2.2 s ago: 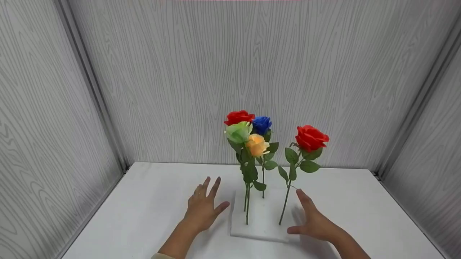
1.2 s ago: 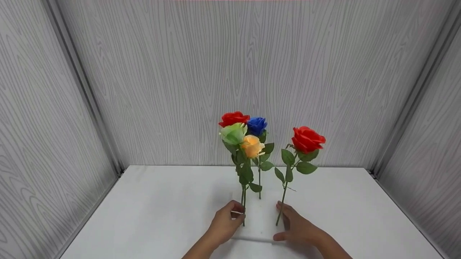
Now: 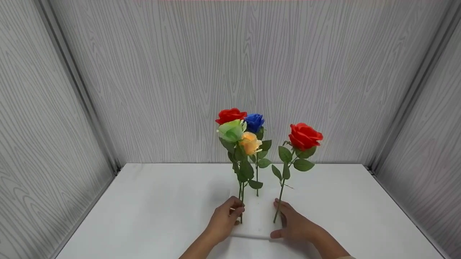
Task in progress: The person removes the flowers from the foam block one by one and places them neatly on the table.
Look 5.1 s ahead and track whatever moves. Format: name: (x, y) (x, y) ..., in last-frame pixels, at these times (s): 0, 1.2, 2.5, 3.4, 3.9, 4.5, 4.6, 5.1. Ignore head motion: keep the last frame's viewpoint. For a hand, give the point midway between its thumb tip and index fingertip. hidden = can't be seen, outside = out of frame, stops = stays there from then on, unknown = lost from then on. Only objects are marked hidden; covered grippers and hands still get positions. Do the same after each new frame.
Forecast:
light green rose: (242, 169) (237, 166) (204, 162) (204, 174) (209, 179) (210, 181) (210, 182) (212, 186)
left hand: (241, 204) (239, 198) (213, 194) (207, 204) (209, 207) stops

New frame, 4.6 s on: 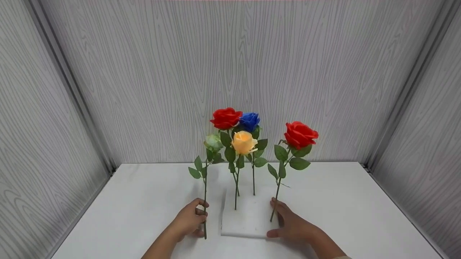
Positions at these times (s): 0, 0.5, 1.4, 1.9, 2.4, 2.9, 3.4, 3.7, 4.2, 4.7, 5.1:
light green rose: (206, 182) (208, 186) (209, 192) (209, 192) (206, 193) stops
left hand: (204, 208) (205, 209) (203, 213) (204, 213) (202, 214) (204, 212) (219, 206) (227, 203) (234, 199) stops

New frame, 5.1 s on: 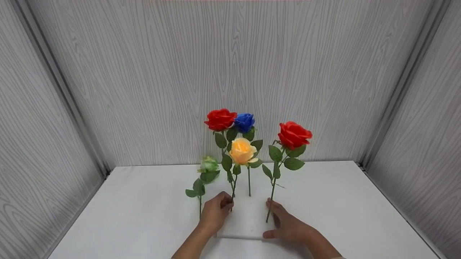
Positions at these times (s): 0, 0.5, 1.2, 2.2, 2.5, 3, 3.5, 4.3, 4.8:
peach rose: (236, 175) (239, 172) (238, 168) (220, 175) (216, 177) (205, 178) (189, 179) (181, 188) (182, 189)
left hand: (230, 200) (231, 198) (231, 196) (219, 205) (215, 207) (206, 207) (193, 208) (181, 213) (181, 213)

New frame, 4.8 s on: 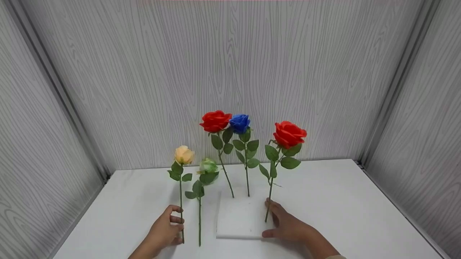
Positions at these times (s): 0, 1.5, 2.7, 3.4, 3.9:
peach rose: (181, 191) (183, 203) (182, 204) (181, 204) (178, 204)

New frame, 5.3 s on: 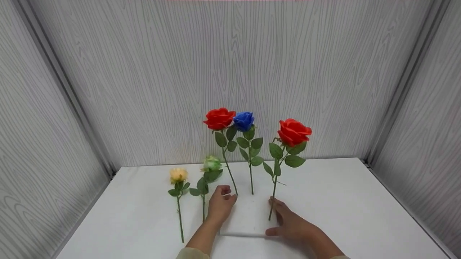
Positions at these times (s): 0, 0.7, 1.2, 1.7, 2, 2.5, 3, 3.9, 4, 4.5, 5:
red rose: (223, 152) (228, 157) (232, 161) (229, 162) (222, 159) (214, 152) (209, 153) (205, 157) (205, 158) (196, 162) (193, 171)
left hand: (230, 188) (235, 184) (235, 184) (235, 184) (234, 182) (228, 183) (223, 184) (215, 187) (214, 188) (203, 189) (197, 195)

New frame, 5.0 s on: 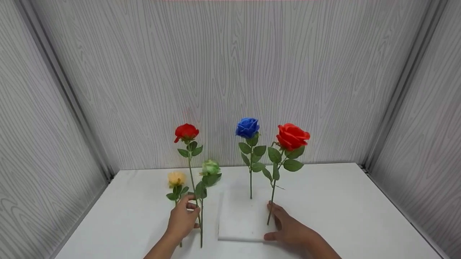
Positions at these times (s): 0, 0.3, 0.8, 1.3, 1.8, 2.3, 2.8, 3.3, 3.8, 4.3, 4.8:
red rose: (192, 175) (193, 182) (192, 190) (191, 197) (192, 200) stops
left hand: (196, 199) (194, 204) (192, 212) (190, 217) (190, 220) (189, 221) (189, 223) (189, 222) (189, 222) (187, 222) (191, 215)

